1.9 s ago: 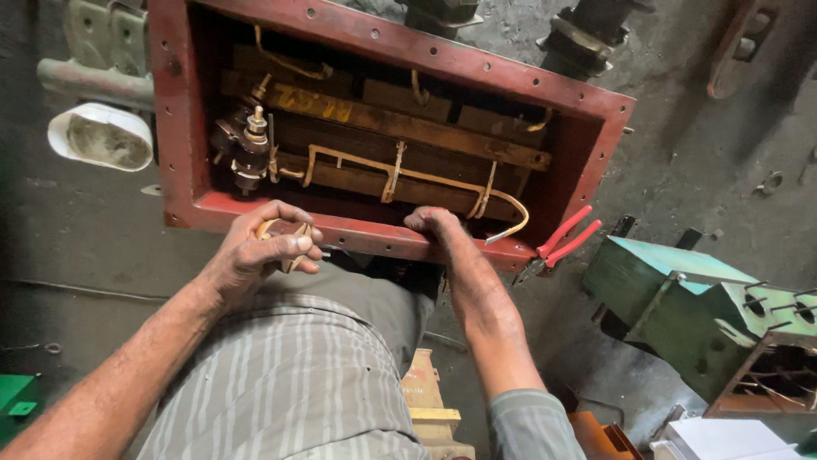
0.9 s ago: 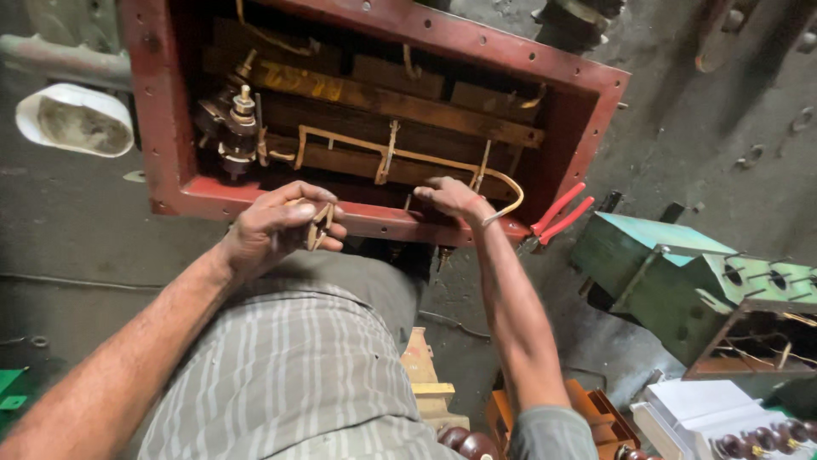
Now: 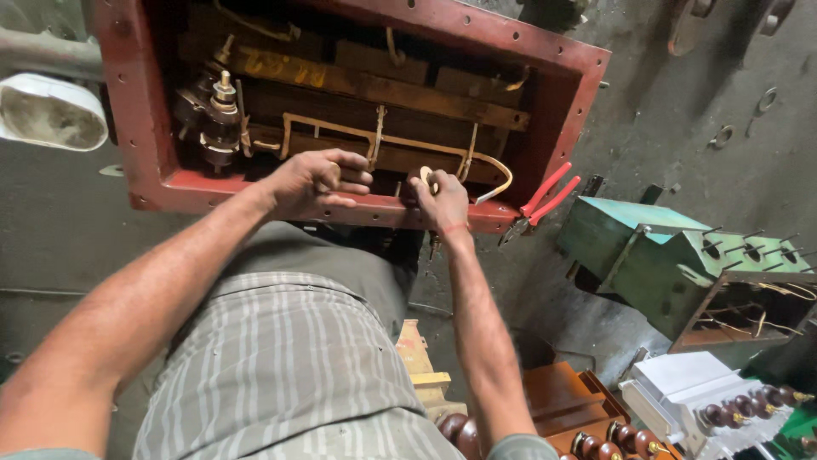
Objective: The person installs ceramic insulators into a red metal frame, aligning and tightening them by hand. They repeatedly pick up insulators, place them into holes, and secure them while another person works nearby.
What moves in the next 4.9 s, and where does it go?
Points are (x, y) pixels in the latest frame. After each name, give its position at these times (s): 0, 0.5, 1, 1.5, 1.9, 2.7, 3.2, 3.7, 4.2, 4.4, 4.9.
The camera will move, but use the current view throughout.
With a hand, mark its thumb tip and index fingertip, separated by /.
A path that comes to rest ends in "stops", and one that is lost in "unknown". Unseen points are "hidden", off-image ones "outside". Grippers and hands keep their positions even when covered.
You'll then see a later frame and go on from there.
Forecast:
round washer cap with brass nut: (306, 187) (305, 176) (308, 175) (315, 188) (318, 187) (369, 167) (383, 184) (374, 181) (350, 182) (356, 186) (357, 182)
brown ceramic insulator with brass stud: hidden (384, 239) (384, 239) (384, 239) (384, 239) (384, 239) (384, 239) (361, 243) (342, 245) (344, 245) (332, 239)
left hand: (332, 186)/(365, 164) (311, 173)/(316, 151) (314, 178)/(324, 163) (320, 186)/(330, 176) (325, 185)/(332, 173) (377, 166)/(376, 160) (392, 175)/(382, 180) (382, 176)/(372, 171) (354, 185)/(344, 174) stops
right hand: (412, 178)/(428, 179) (412, 165)/(429, 169) (410, 167)/(426, 171) (407, 168)/(422, 182) (400, 168)/(407, 181) (398, 186)/(387, 184) (423, 206)/(418, 191) (346, 236)/(368, 219) (331, 245)/(345, 231) (327, 248)/(344, 239) (332, 263)/(336, 256)

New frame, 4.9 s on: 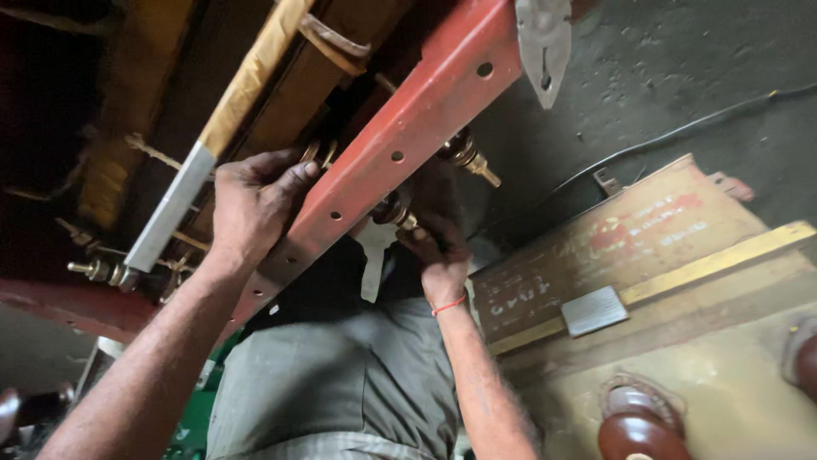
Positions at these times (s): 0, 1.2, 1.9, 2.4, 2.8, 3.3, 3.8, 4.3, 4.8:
round washer cap with brass nut: (315, 156) (317, 148) (323, 148) (333, 152) (334, 154) (326, 152) hidden hidden hidden
left hand: (312, 170)/(304, 163) (310, 159)/(301, 145) (318, 160)/(324, 144) (327, 161)/(337, 142) (329, 163)/(339, 142) (326, 159)/(339, 148) (330, 153)/(343, 151) (334, 150)/(339, 161) (332, 154)/(343, 162)
right hand: (423, 232)/(425, 218) (432, 217)/(417, 220) (437, 215)/(417, 224) (451, 219)/(417, 237) (451, 225)/(430, 232) (428, 230)/(425, 221) (446, 220)/(421, 226) (441, 219)/(424, 211) (428, 221)/(422, 207)

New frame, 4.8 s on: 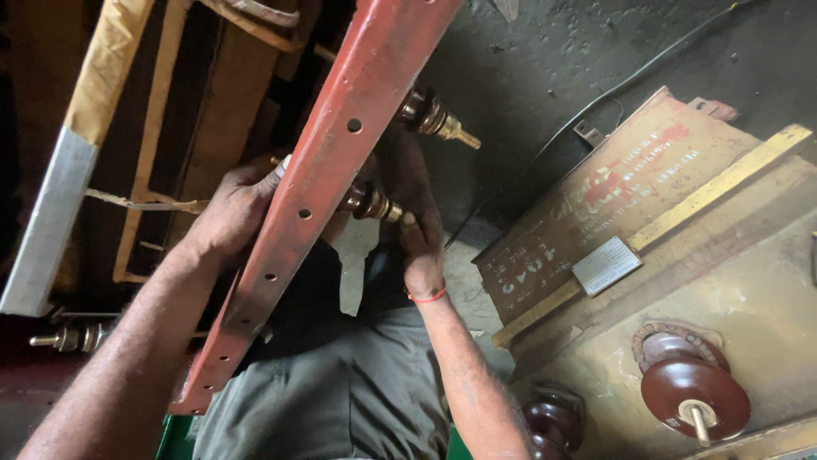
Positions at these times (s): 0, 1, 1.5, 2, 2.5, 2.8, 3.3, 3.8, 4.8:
round washer cap with brass nut: hidden hidden hidden hidden (311, 170) (322, 169) (342, 169) (339, 168) (348, 170)
brown ceramic insulator with brass stud: (371, 203) (365, 203) (370, 207) (376, 207) (396, 211) (410, 211) hidden hidden hidden
left hand: (288, 162)/(305, 170) (278, 159)/(300, 176) (282, 163)/(305, 188) (286, 167)/(304, 188) (298, 182)/(312, 181) (316, 194)/(333, 173) (337, 189)/(354, 165) (332, 181)/(349, 152) (348, 188)/(359, 148)
right hand: (409, 213)/(401, 201) (422, 213)/(404, 219) (412, 211)/(402, 218) (418, 215)/(401, 221) (424, 205)/(415, 233) (430, 211)/(423, 211) unknown

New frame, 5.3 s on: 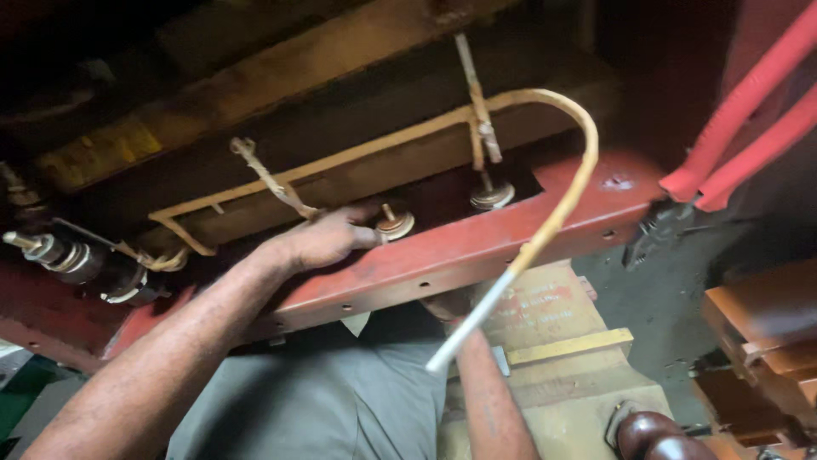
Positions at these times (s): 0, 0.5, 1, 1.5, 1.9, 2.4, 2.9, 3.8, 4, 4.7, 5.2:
left hand: (386, 237)/(385, 208) (361, 204)/(329, 228) (331, 200)/(297, 230) (330, 182)/(310, 198) (313, 184)/(305, 190) (311, 192)/(302, 182) (336, 181)/(313, 191) (343, 178)/(310, 195) (342, 185)/(310, 204) (351, 189)/(320, 203) (359, 180)/(337, 191)
right hand: (408, 274)/(418, 251) (373, 280)/(390, 258) (345, 283)/(340, 261) (358, 265)/(362, 244) (351, 248)/(381, 222) (356, 255)/(392, 223) (352, 249)/(392, 219) (357, 265)/(350, 247) (358, 251)/(382, 237) (355, 254)/(374, 229) (366, 247)/(380, 225)

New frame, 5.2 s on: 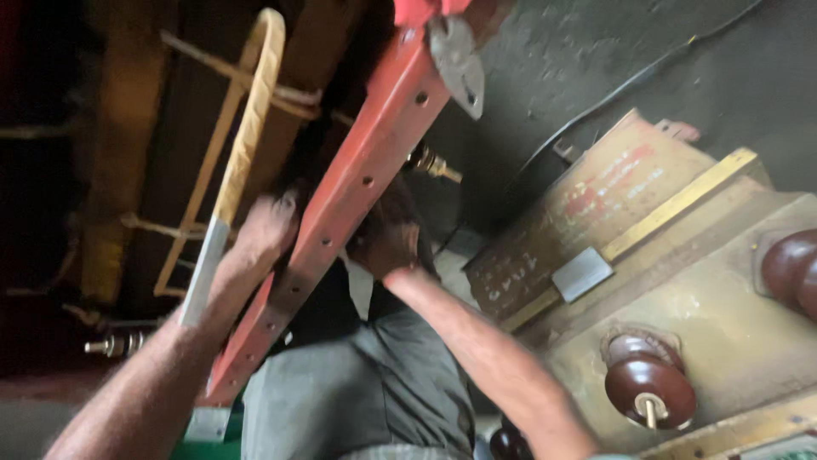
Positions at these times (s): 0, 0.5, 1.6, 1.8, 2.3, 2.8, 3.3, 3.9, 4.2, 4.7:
brown ceramic insulator with brass stud: (130, 344) (130, 344) (130, 344) (130, 344) (130, 344) (133, 338) outside outside outside outside
left hand: (301, 178)/(302, 196) (292, 193)/(292, 222) (337, 152)/(331, 172) (301, 155)/(301, 169) (130, 286)/(102, 282) (146, 288)/(109, 292) outside/(118, 452) outside/(136, 440) outside outside
right hand: (349, 227)/(351, 201) (340, 250)/(331, 228) (463, 211)/(464, 208) (459, 239)/(465, 231) (444, 260)/(456, 245) (457, 277)/(468, 259) outside/(196, 435) outside outside outside

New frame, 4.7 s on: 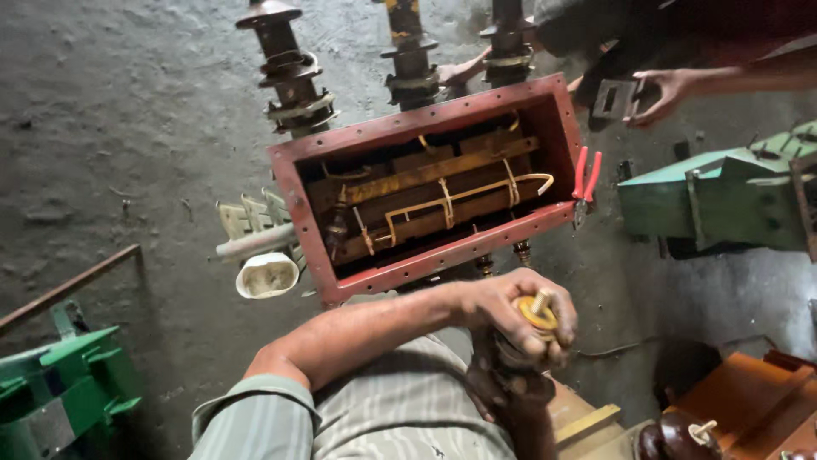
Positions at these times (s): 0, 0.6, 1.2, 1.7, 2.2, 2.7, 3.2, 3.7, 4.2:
brown ceramic insulator with brass stud: (526, 342) (526, 357) (484, 334) (446, 298) (357, 256) (337, 233) stops
brown ceramic insulator with brass stud: (337, 227) (337, 227) (342, 219) (347, 212) (311, 258) (264, 331) (412, 314) (420, 295) (422, 300)
left hand: (537, 348)/(558, 332) (532, 334)/(527, 308) (372, 230)/(350, 202) (360, 222)/(336, 187) (308, 267)/(320, 232) (249, 323)/(271, 290) (417, 277)/(440, 274) (417, 297)/(415, 273) (446, 264)/(439, 276)
right hand: (522, 367)/(490, 350) (499, 378)/(510, 350) (475, 357)/(496, 334) (446, 320)/(464, 294) (340, 253)/(351, 235) (338, 199)/(339, 193) (433, 318)/(433, 266) (422, 323)/(411, 303) (398, 327)/(396, 318)

